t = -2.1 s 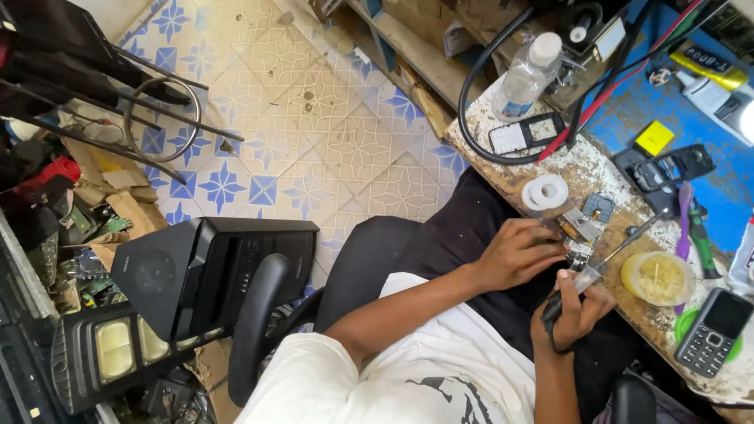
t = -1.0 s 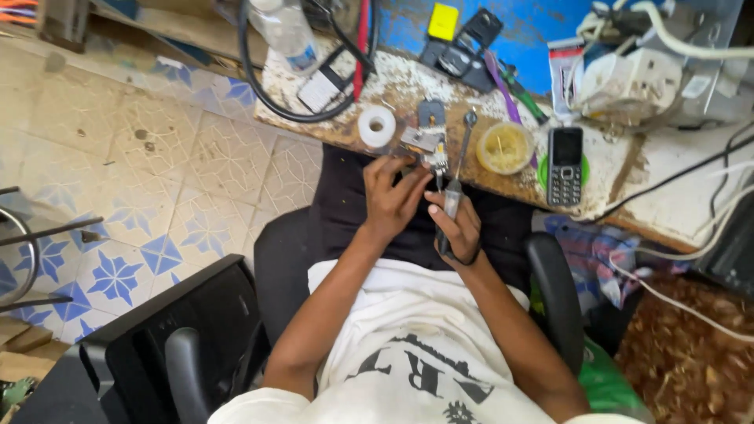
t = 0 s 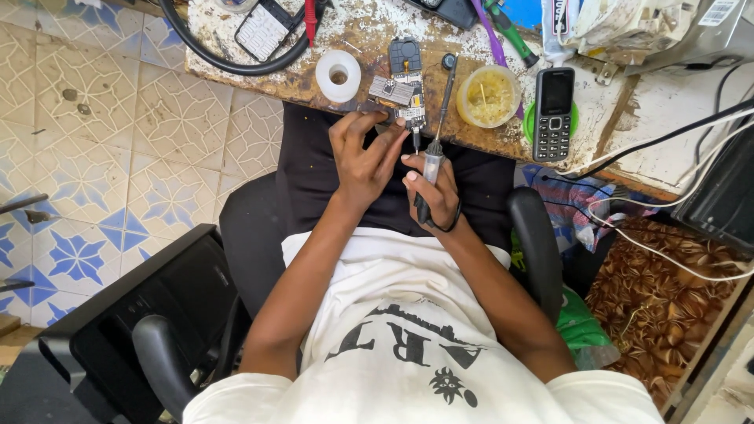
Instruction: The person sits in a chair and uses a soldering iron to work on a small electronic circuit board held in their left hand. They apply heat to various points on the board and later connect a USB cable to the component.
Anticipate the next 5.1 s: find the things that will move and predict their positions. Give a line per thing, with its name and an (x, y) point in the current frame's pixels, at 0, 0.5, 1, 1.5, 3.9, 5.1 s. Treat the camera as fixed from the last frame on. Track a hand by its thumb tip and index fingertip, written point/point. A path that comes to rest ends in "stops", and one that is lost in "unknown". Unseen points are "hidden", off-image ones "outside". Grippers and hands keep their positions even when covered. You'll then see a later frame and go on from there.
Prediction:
soldering iron: (431, 163) (433, 163) (435, 163) (440, 178) hidden hidden
left hand: (403, 128)/(399, 117) (409, 131)/(404, 124) (390, 124)/(388, 108) (401, 128)/(394, 115) (399, 131)/(408, 125) (410, 119)/(412, 110)
right hand: (408, 180)/(406, 173) (405, 181)/(408, 173) (407, 180)/(409, 171) (415, 193)/(413, 188) (712, 150)/(640, 144) (422, 138)/(403, 150)

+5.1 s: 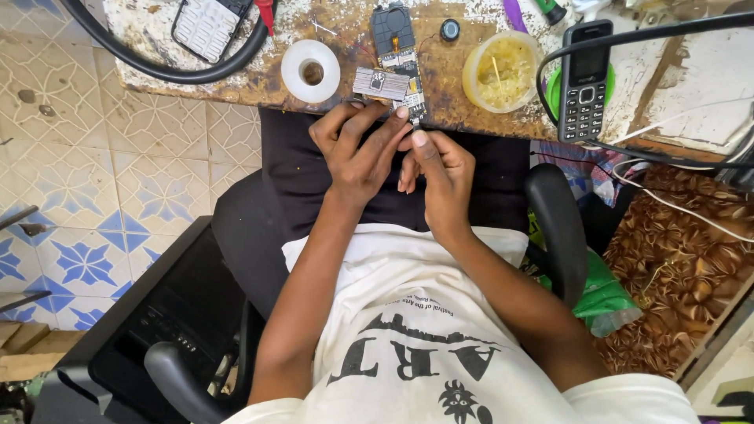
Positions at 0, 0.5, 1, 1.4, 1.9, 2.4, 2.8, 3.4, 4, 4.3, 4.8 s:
small phone circuit board: (403, 71) (400, 69) (409, 86) (419, 96) (420, 92) (419, 91) (416, 88) (422, 92) (432, 92) stops
black USB plug with cut cable: (417, 128) (428, 136) (453, 142) (445, 145) (438, 142) (434, 133) (432, 127) (437, 126) (453, 124) stops
left hand: (402, 119)/(403, 109) (402, 119)/(403, 111) (405, 132)/(409, 124) (415, 134)/(416, 127) (421, 131)/(421, 122) (423, 129)/(419, 118) (416, 131)/(417, 115) (435, 141)/(424, 114) (428, 145)/(432, 111) (421, 141)/(433, 111) (417, 138)/(433, 110)
right hand: (418, 136)/(398, 149) (429, 147)/(408, 156) (453, 153)/(431, 164) (445, 154)/(442, 175) (441, 153)/(433, 176) (439, 143)/(431, 169) (439, 137)/(423, 155) (442, 139)/(434, 159) (455, 135)/(466, 134) (457, 132)/(465, 133) (459, 130)/(466, 133)

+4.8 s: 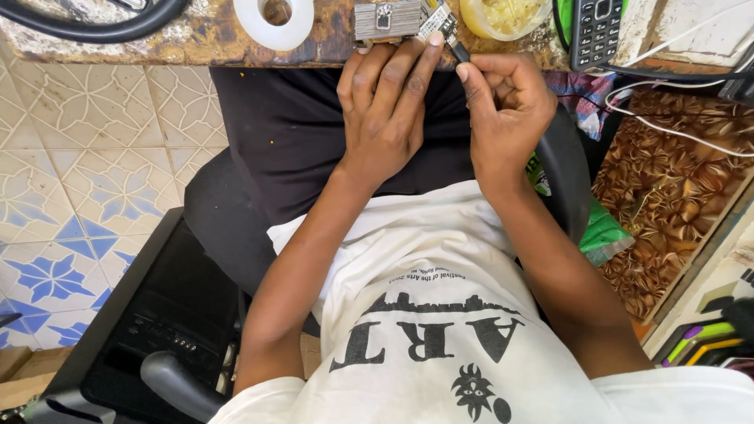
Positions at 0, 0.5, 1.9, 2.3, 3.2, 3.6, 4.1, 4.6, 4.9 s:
soldering iron: hidden hidden hidden hidden hidden (650, 268) (520, 196) (602, 221) (661, 237)
small phone circuit board: (436, 18) (429, 25) (427, 21) (417, 2) outside (422, 5) (425, 5) (415, 5) (415, 5)
black USB plug with cut cable: (461, 53) (451, 74) (453, 71) (468, 53) stops
small gray metal transformer: (388, 20) (388, 20) (388, 20) (388, 20) (388, 20) (388, 20) (388, 20) (406, 47) outside
left hand: (419, 79)/(436, 40) (436, 81)/(432, 57) (428, 78)/(436, 54) (423, 81)/(441, 58) (443, 84)/(444, 69) (433, 91)/(437, 84) (424, 90)/(433, 84) (393, 58)/(397, 21) outside
right hand: (466, 62)/(474, 67) (453, 91)/(467, 92) (457, 86)/(468, 86) (517, 78)/(532, 66) unknown

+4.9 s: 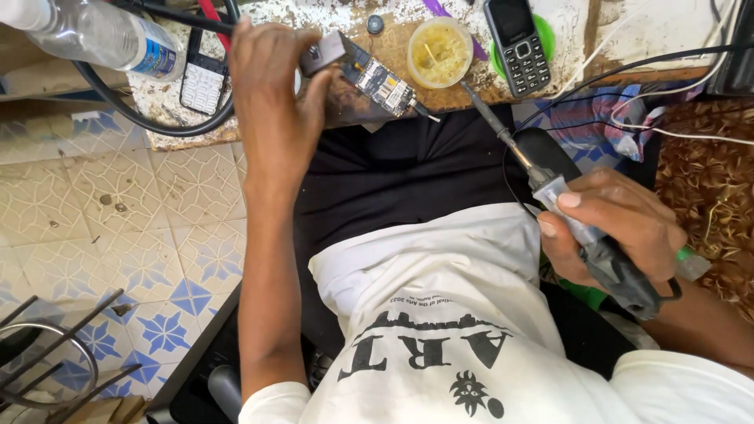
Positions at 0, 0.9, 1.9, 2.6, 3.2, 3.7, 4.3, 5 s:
soldering iron: (558, 200) (652, 205) (501, 162) (494, 160) (509, 161) (506, 161) (493, 158) (491, 157)
small phone circuit board: (379, 82) (401, 108) stops
small gray metal transformer: (323, 53) (316, 34) hidden hidden hidden hidden hidden hidden
left hand: (345, 67)/(319, 47) (407, 128)/(401, 90) (426, 119)/(399, 92) (425, 118)/(398, 91) (423, 118)/(396, 94) (419, 117)/(397, 89) (416, 119)/(394, 89) (417, 120)/(392, 94)
right hand: (546, 217)/(570, 196) (645, 221)/(655, 202) (503, 176)/(511, 159) (494, 174)/(500, 159) (514, 174)/(523, 160) (513, 173)/(520, 160) (499, 172)/(511, 156) (498, 171)/(509, 156)

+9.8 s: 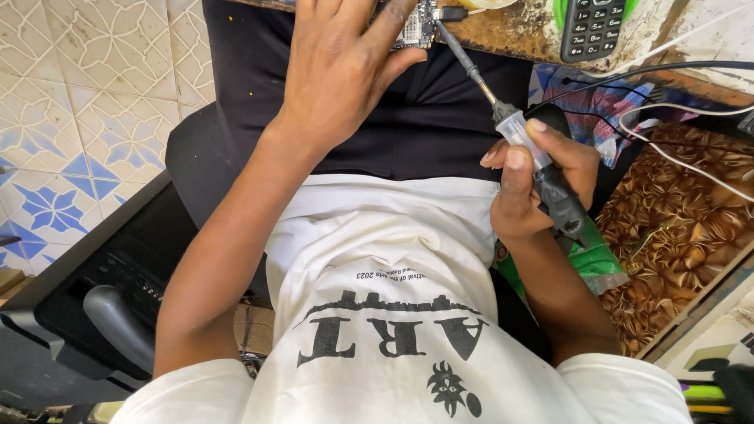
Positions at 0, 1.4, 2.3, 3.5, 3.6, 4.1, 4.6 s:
soldering iron: (514, 130) (585, 198) (632, 255) (558, 246) (551, 243) (530, 233) (530, 241)
small phone circuit board: (416, 25) (404, 26) (418, 217) (447, 231) (444, 229) (438, 223) (420, 225)
black USB plug with cut cable: (452, 13) (452, 13) (451, 128) (482, 169) (476, 165) (471, 163) (448, 160)
left hand: (433, 47)/outside (434, 52)/outside (393, 179)/(457, 185) (430, 225)/(466, 255) (425, 223)/(461, 250) (421, 208)/(434, 254) (431, 205)/(448, 230)
right hand: (522, 155)/(534, 135) (593, 229)/(615, 199) (583, 278)/(546, 265) (464, 220)/(492, 250) (460, 219)/(485, 244) (457, 209)/(467, 231) (505, 256)/(490, 226)

